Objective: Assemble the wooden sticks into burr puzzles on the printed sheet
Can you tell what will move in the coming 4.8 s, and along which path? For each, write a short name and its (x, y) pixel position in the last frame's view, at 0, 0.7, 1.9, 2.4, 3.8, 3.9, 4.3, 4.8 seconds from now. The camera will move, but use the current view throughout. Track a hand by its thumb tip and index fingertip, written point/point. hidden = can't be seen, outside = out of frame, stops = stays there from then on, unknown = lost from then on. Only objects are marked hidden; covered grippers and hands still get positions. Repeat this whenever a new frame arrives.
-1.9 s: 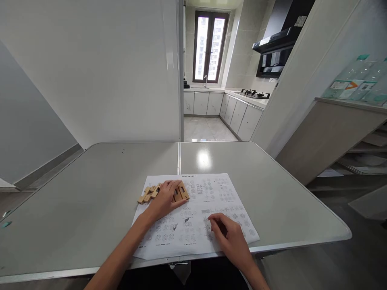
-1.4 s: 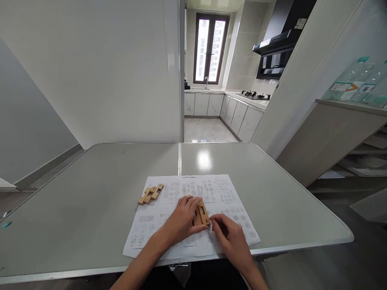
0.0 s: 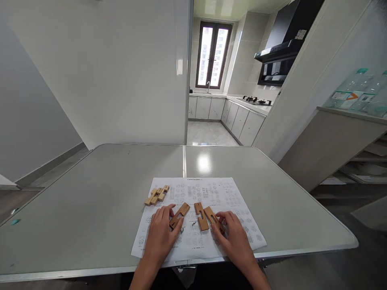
dark wooden slotted piece: (212, 217) (209, 218) (217, 208) (215, 210) (214, 210) (213, 209) (213, 210) (211, 212)
dark wooden notched piece: (180, 215) (179, 215) (197, 213) (208, 215) stops
left hand: (181, 216)/(177, 207) (183, 217)/(180, 211) (201, 215)/(200, 221) (204, 219)/(206, 226) (204, 220)/(209, 223) (204, 220)/(210, 223) (204, 220)/(209, 224) (205, 220)/(209, 228)
right hand: (215, 224)/(215, 219) (214, 224)/(215, 223) (225, 217)/(217, 215) (223, 221)/(214, 209) (220, 226)/(215, 207) (220, 226)/(214, 207) (221, 226)/(214, 208) (220, 229)/(214, 209)

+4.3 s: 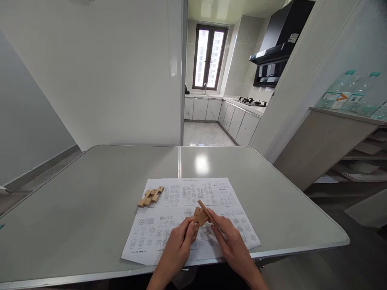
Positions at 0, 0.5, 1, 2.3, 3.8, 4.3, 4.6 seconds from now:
dark wooden slotted piece: (206, 211) (204, 214) (199, 218) (184, 215) (200, 224) (202, 227) (205, 226)
dark wooden notched piece: (201, 217) (200, 219) (203, 216) (184, 212) (202, 219) (204, 220) (207, 220)
dark wooden notched piece: hidden hidden hidden (195, 228) (201, 230) (203, 232) (208, 231)
left hand: (197, 222)/(203, 226) (198, 222)/(202, 230) (197, 223)/(201, 234) (180, 217)/(187, 224) (200, 233)/(208, 225) (201, 237)/(195, 209) (206, 242)/(195, 207)
right hand: (214, 228)/(207, 210) (213, 231)/(207, 211) (210, 235)/(201, 215) (196, 238)/(202, 209) (200, 236)/(206, 211) (201, 238)/(203, 216) (207, 236)/(207, 216)

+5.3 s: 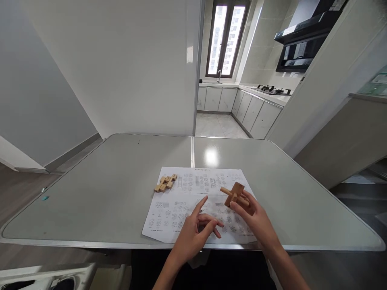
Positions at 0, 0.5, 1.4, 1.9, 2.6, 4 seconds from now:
dark wooden slotted piece: (234, 196) (243, 175) stops
dark wooden notched piece: (236, 193) (245, 172) (243, 169) stops
dark wooden notched piece: (235, 198) (244, 176) (243, 173) stops
left hand: (218, 219)/(210, 195) (220, 221)/(224, 214) (219, 218)/(222, 213) (217, 219)/(221, 213) (216, 219)/(220, 214) (171, 185)/(163, 176)
right hand: (232, 201)/(233, 189) (239, 178)/(245, 171) (240, 174)/(245, 170) (248, 181)/(254, 174) (228, 210)/(225, 212) (230, 210)/(226, 212)

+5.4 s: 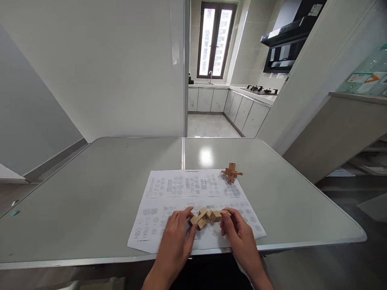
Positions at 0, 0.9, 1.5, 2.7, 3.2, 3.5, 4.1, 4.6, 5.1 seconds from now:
light wooden notched stick: (216, 216) (216, 215) (213, 215) (210, 218) (210, 218) (209, 218) (195, 207) (189, 204) (188, 207)
light wooden notched stick: (198, 216) (199, 214) (210, 214) (210, 214) (210, 214) (212, 213) (203, 205) (196, 202) (196, 207)
light wooden notched stick: (204, 222) (204, 222) (204, 222) (204, 222) (204, 222) (204, 222) (204, 222) (204, 222) (203, 204)
left hand: (195, 224)/(196, 209) (202, 225)/(203, 221) (205, 222)/(205, 221) (213, 227)/(198, 202) (210, 223)/(207, 206) (209, 222)/(205, 206) (192, 207)/(189, 200) (184, 206)/(181, 201) (184, 207)/(183, 203)
right hand: (224, 213)/(220, 215) (219, 219)/(218, 222) (215, 223)/(215, 223) (212, 230)/(212, 228) (212, 230)/(211, 226) (211, 230)/(212, 229) (214, 226)/(211, 219) (203, 216)/(197, 211) (212, 205)/(209, 211)

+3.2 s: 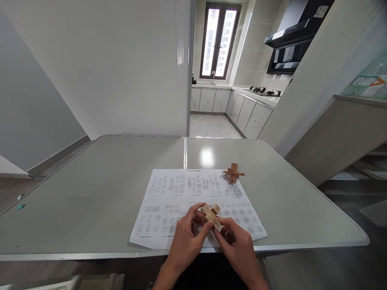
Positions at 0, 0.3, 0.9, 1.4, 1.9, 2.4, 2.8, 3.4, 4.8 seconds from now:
light wooden notched stick: (212, 217) (211, 216) (198, 205) (191, 202) (191, 205) (197, 213) (195, 217) (195, 219) (206, 217)
light wooden notched stick: (212, 213) (214, 211) (206, 204) (198, 200) (199, 205) (204, 218) (202, 227) (202, 227) (208, 226)
light wooden notched stick: (202, 217) (202, 217) (202, 217) (202, 217) (206, 201) (201, 208) (197, 217) (195, 217) (199, 221)
left hand: (211, 221)/(208, 204) (210, 220)/(207, 204) (195, 205)/(192, 198) (186, 204)/(183, 199) (186, 205)/(185, 201) (191, 209)/(192, 206) (192, 211)/(195, 214) (195, 209)/(197, 216) (217, 239)/(206, 207)
right hand: (213, 229)/(212, 224) (213, 228)/(214, 227) (216, 224)/(213, 218) (204, 215)/(199, 209) (214, 204)/(211, 209) (214, 212)/(209, 208) (212, 220)/(207, 219) (210, 221)/(209, 215) (217, 218)/(209, 209)

